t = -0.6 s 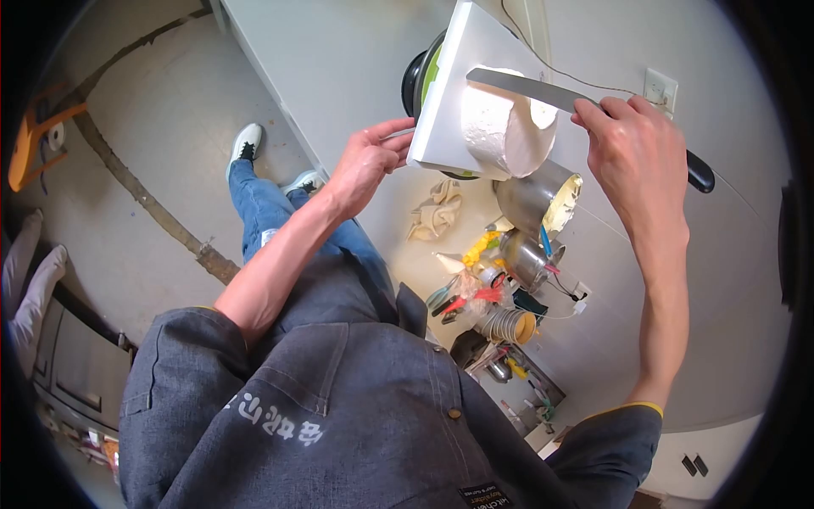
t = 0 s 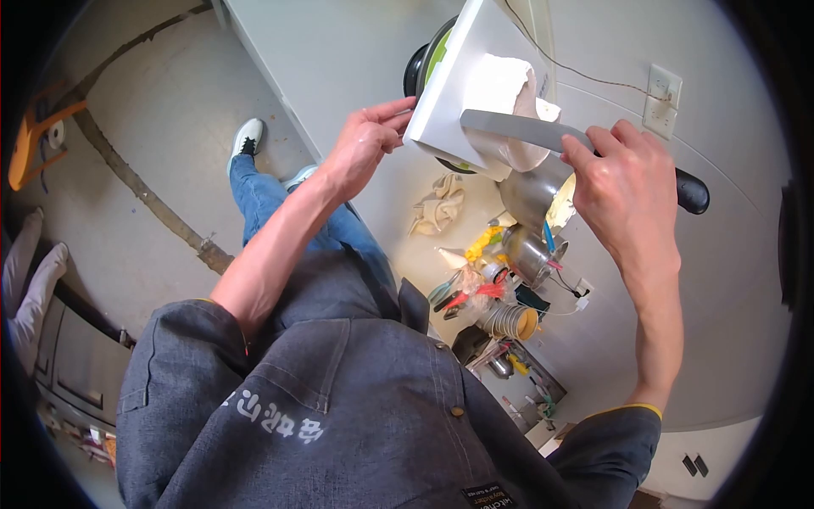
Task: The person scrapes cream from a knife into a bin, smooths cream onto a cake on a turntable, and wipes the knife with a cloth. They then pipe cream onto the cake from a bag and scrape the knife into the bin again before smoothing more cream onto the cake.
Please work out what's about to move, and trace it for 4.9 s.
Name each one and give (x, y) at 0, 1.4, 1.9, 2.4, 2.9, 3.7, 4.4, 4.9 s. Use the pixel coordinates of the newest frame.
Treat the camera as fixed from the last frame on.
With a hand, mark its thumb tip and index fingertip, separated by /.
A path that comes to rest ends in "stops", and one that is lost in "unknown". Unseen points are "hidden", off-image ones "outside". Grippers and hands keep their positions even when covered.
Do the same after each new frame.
palette knife with black handle: (582, 143) (586, 127) (595, 92) (583, 133) (579, 140) (582, 137) (579, 169) (623, 222)
frosted cake on white square board: (493, 104) (490, 101) (492, 101) (492, 103) (491, 102) (496, 95) (503, 89) (507, 96)
black and green cake turntable: (429, 71) (429, 62) (429, 63) (430, 63) (419, 88) (412, 94) (417, 66) (436, 156)
left hand: (392, 148)/(418, 104) (393, 157)/(418, 113) (396, 163)/(421, 124) (396, 153)/(421, 113) (396, 150)/(421, 115) stops
right hand: (590, 164)/(588, 158) (602, 147)/(593, 131) (604, 112)/(602, 108) (596, 156)/(588, 144) (589, 163)/(586, 157) (595, 164)/(591, 158) (595, 180)/(591, 173) (623, 258)/(618, 244)

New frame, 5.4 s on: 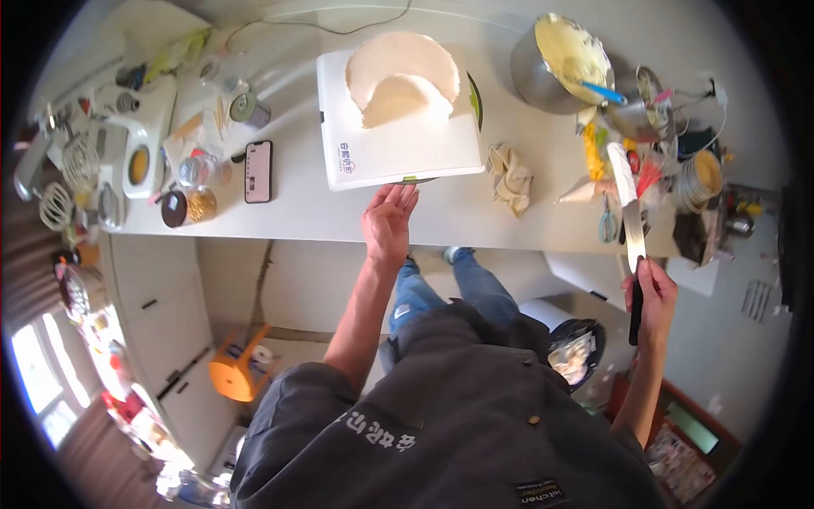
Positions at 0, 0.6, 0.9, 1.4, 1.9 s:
palette knife with black handle: (633, 235) (640, 358) (609, 409) (556, 399) (554, 393)
black and green cake turntable: (468, 107) (428, 146) stops
left hand: (397, 208)/(396, 180) (493, 278)/(489, 271) (551, 313)/(542, 306) (540, 323)/(530, 314) (544, 325)/(535, 315)
right hand: (643, 262)/(632, 257) (629, 373)/(631, 366) (601, 410)/(607, 410) (546, 395)/(555, 398) (547, 396)/(544, 392)

